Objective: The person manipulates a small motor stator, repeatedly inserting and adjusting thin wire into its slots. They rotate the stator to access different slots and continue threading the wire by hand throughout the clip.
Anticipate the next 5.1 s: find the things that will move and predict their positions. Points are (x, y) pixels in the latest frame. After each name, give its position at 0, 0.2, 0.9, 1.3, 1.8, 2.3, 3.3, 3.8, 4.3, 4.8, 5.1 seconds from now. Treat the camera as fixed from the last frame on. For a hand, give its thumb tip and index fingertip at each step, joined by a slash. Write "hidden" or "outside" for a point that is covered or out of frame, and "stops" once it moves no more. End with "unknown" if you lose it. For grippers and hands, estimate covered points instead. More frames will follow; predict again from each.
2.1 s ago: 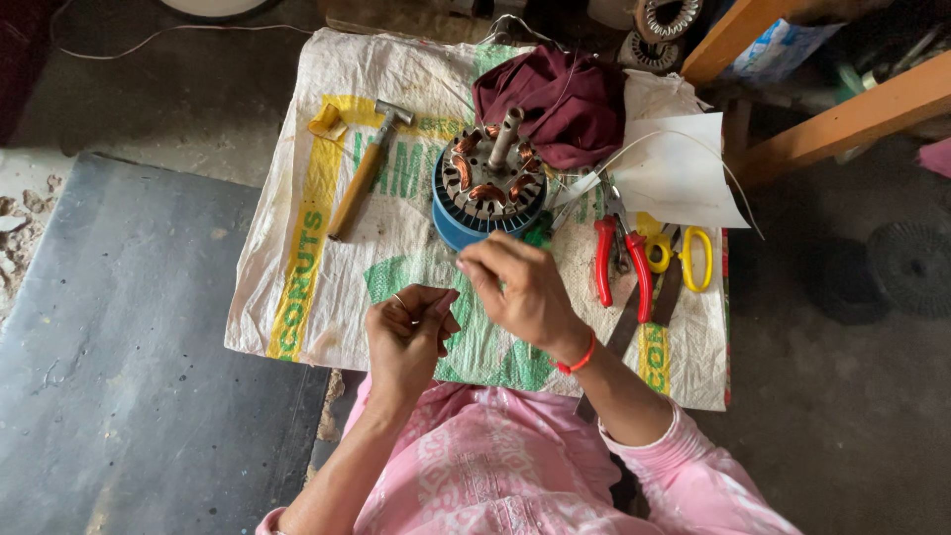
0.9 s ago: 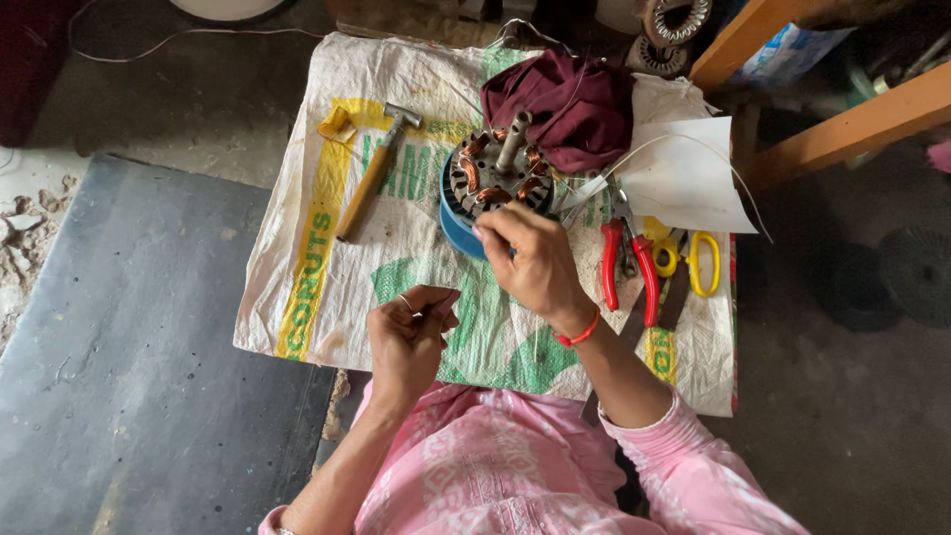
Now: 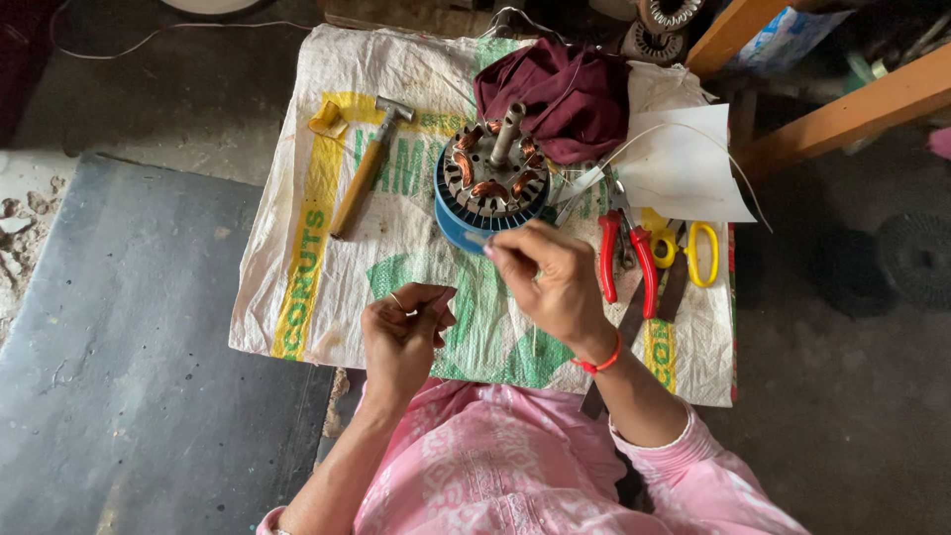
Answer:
small grey scraper blade: (477, 239) (475, 288) (462, 231) (469, 219) (466, 216) (473, 212) (456, 226) (477, 210) (472, 219) (497, 212) (452, 265)
left hand: (440, 302)/(453, 294) (445, 298)/(458, 294) (445, 303)/(459, 297) (448, 303)/(460, 299) (448, 303)/(460, 299) (450, 302)/(462, 298) (435, 291)/(447, 293) (441, 291)/(450, 295) (444, 295)/(453, 299) (428, 320)/(448, 294) (429, 325)/(440, 300)
right hand: (489, 256)/(490, 251) (469, 281)/(469, 274) (468, 240)/(472, 244) (476, 221)/(475, 226) (475, 218)/(475, 224) (477, 217)/(481, 224) (467, 234)/(465, 239) (480, 220)/(479, 221) (483, 223)/(481, 219) (498, 219)/(498, 212) (461, 271)/(463, 262)

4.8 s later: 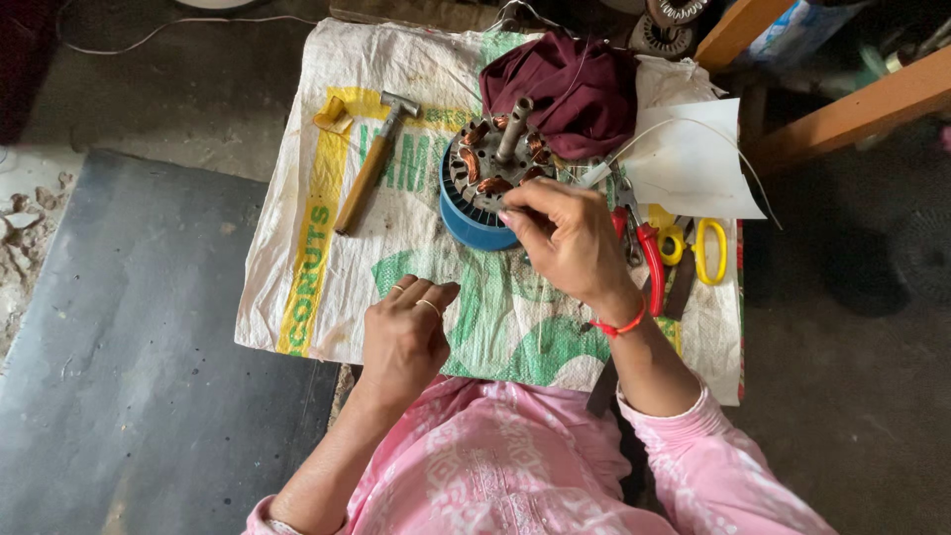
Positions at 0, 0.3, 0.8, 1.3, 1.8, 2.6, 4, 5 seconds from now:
small grey scraper blade: (499, 208) (454, 262) (453, 281) (486, 250) (461, 237) (479, 207) (484, 200) (489, 236)
left hand: (431, 317)/(451, 291) (432, 321)/(443, 297) (440, 321)/(444, 304) (445, 288)/(454, 290) stops
right hand: (501, 215)/(500, 208) (464, 267)/(466, 259) (465, 281)/(460, 273) (489, 254)/(489, 259) (470, 242)/(470, 246) (487, 213)/(488, 222) (486, 212)/(486, 215) (498, 250)/(498, 244)

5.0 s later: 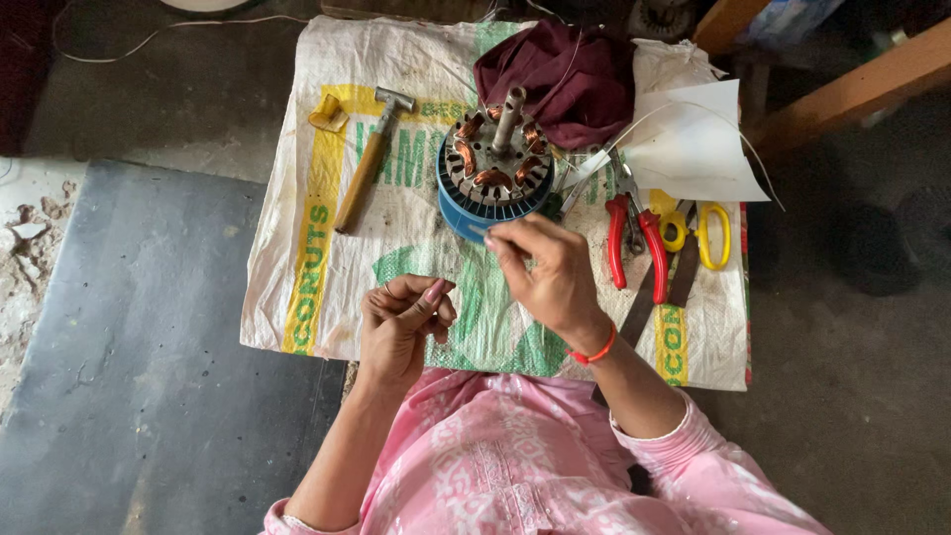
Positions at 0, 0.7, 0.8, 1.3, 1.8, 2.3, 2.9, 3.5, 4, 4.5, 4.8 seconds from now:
small grey scraper blade: (478, 232) (463, 210) (469, 208) (466, 204) (458, 210) (469, 202) (433, 263) (456, 240) (448, 280) (461, 214) (459, 234)
left hand: (437, 288)/(446, 290) (444, 290)/(451, 294) (444, 293)/(453, 295) (445, 292)/(453, 294) (444, 292)/(451, 296) (447, 296)/(454, 297) (425, 318)/(436, 291) (427, 322)/(437, 288) (406, 310)/(431, 281) (415, 318)/(437, 288) (414, 315)/(438, 287)
right hand: (489, 246)/(488, 240) (474, 214)/(480, 220) (476, 216)/(480, 221) (478, 205)/(482, 215) (470, 214)/(474, 224) (475, 208)/(477, 215) (448, 267)/(452, 263) (458, 238)/(464, 236) (451, 274)/(460, 270) (468, 218)/(473, 223) (463, 230)/(469, 233)

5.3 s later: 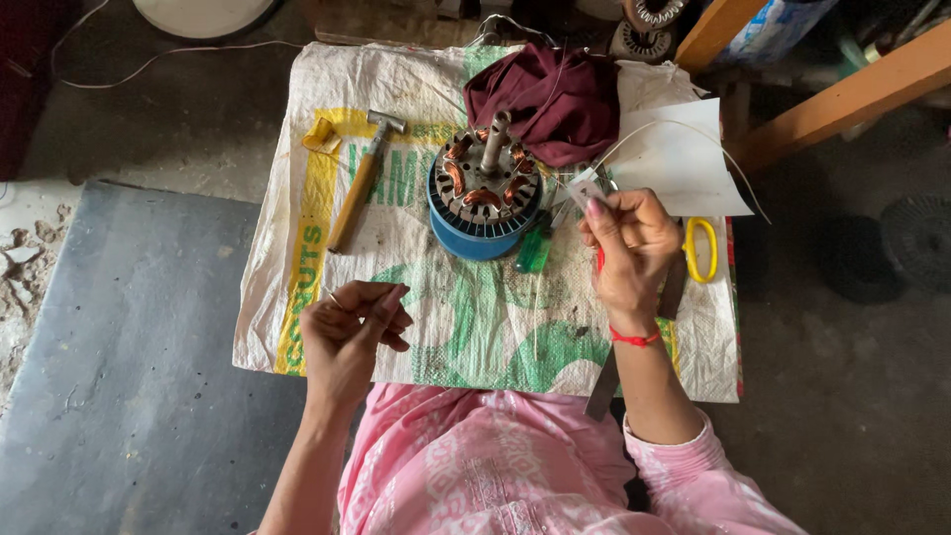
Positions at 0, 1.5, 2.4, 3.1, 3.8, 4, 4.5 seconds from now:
small grey scraper blade: (584, 190) (547, 210) (545, 209) (543, 212) (535, 198) (511, 195) (501, 201)
thin copper wire: (412, 281) hidden (505, 220) (495, 242) (497, 221) (496, 216) (494, 213)
left hand: (393, 297)/(400, 292) (517, 203)/(506, 156) (495, 230)/(496, 228) (479, 256)/(480, 256) (446, 260)/(478, 229) (440, 260)/(477, 219) (422, 250)/(477, 215)
right hand: (594, 205)/(596, 210) (551, 217)/(551, 230) (546, 217)/(547, 231) (546, 219)/(545, 229) (546, 204)/(550, 204) (516, 200)/(523, 196) (506, 201)/(512, 204)

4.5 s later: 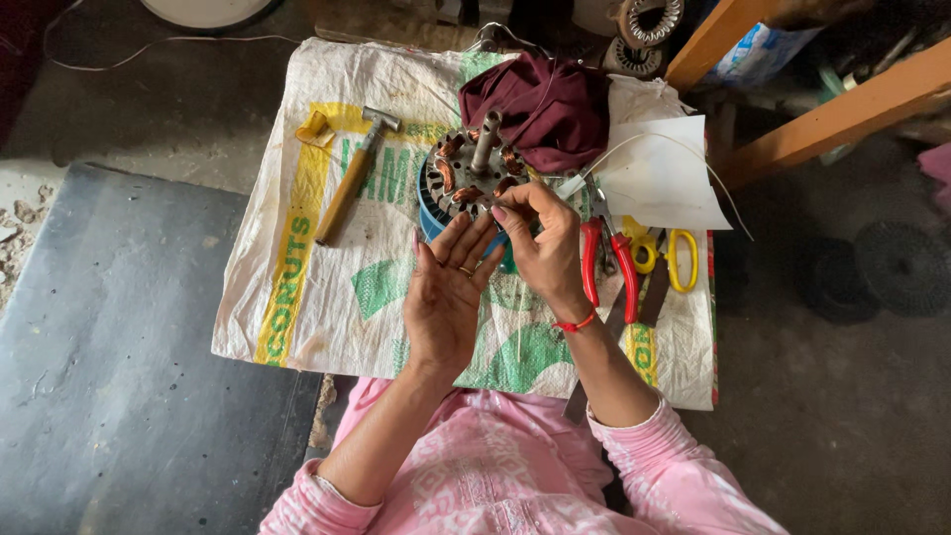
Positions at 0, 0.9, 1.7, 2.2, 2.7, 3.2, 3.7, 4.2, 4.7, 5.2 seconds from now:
small grey scraper blade: (492, 204) (481, 233) (515, 204) (501, 206) (493, 213) (492, 218) (491, 239) (483, 276) (502, 212) (496, 210)
thin copper wire: (484, 214) (481, 237) (484, 227) (488, 218) (486, 222) (485, 225) (486, 242) (482, 278) (484, 225) (489, 219)
left hand: (413, 246)/(468, 216) (399, 263)/(472, 237) (416, 271)/(463, 229) (420, 255)/(468, 217) (408, 248)/(469, 215) (403, 253)/(468, 225) (401, 272)/(468, 241) (398, 314)/(462, 278) (417, 264)/(458, 223) (417, 249)/(468, 214)
right hand: (497, 203)/(503, 207) (490, 232)/(492, 233) (522, 207)/(527, 203) (507, 209)/(510, 203) (500, 212)/(502, 213) (501, 218)/(500, 218) (502, 237)/(499, 236) (498, 273)/(495, 272) (514, 211)/(516, 213) (504, 211)/(506, 210)

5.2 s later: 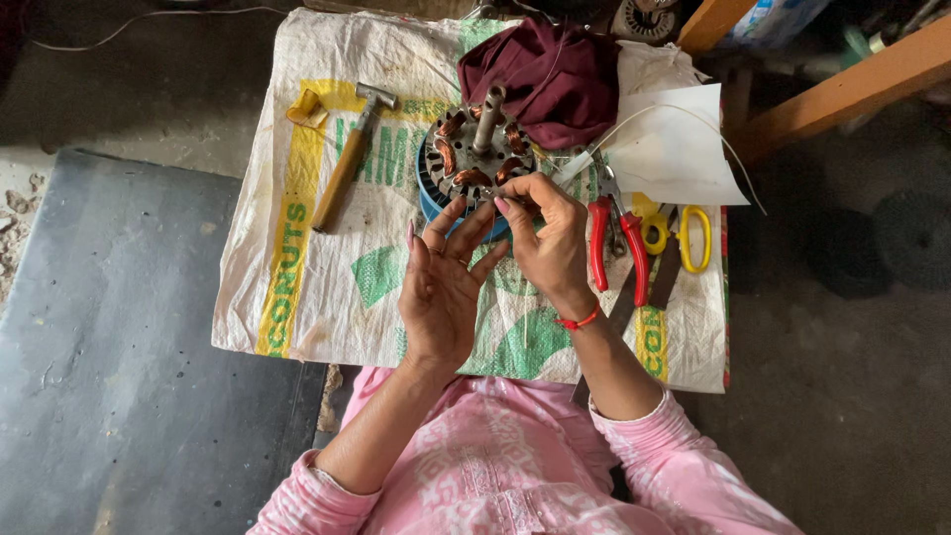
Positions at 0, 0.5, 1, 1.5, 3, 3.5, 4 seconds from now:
small grey scraper blade: (492, 193) (490, 197) (489, 210) (487, 230) (499, 196) (496, 203) (496, 222)
thin copper wire: (484, 204) (484, 207) (485, 215) (484, 232) (490, 207) (490, 212) (492, 226)
left hand: (408, 238)/(462, 199) (400, 234)/(465, 202) (399, 241)/(465, 211) (397, 260)/(466, 230) (407, 235)/(469, 202) (402, 240)/(468, 211) (402, 250)/(469, 221)
right hand: (500, 194)/(503, 193) (499, 195)/(500, 196) (500, 204)/(498, 204) (501, 226)/(496, 226) (507, 198)/(509, 198) (506, 206)/(507, 206) (507, 219)/(506, 220)

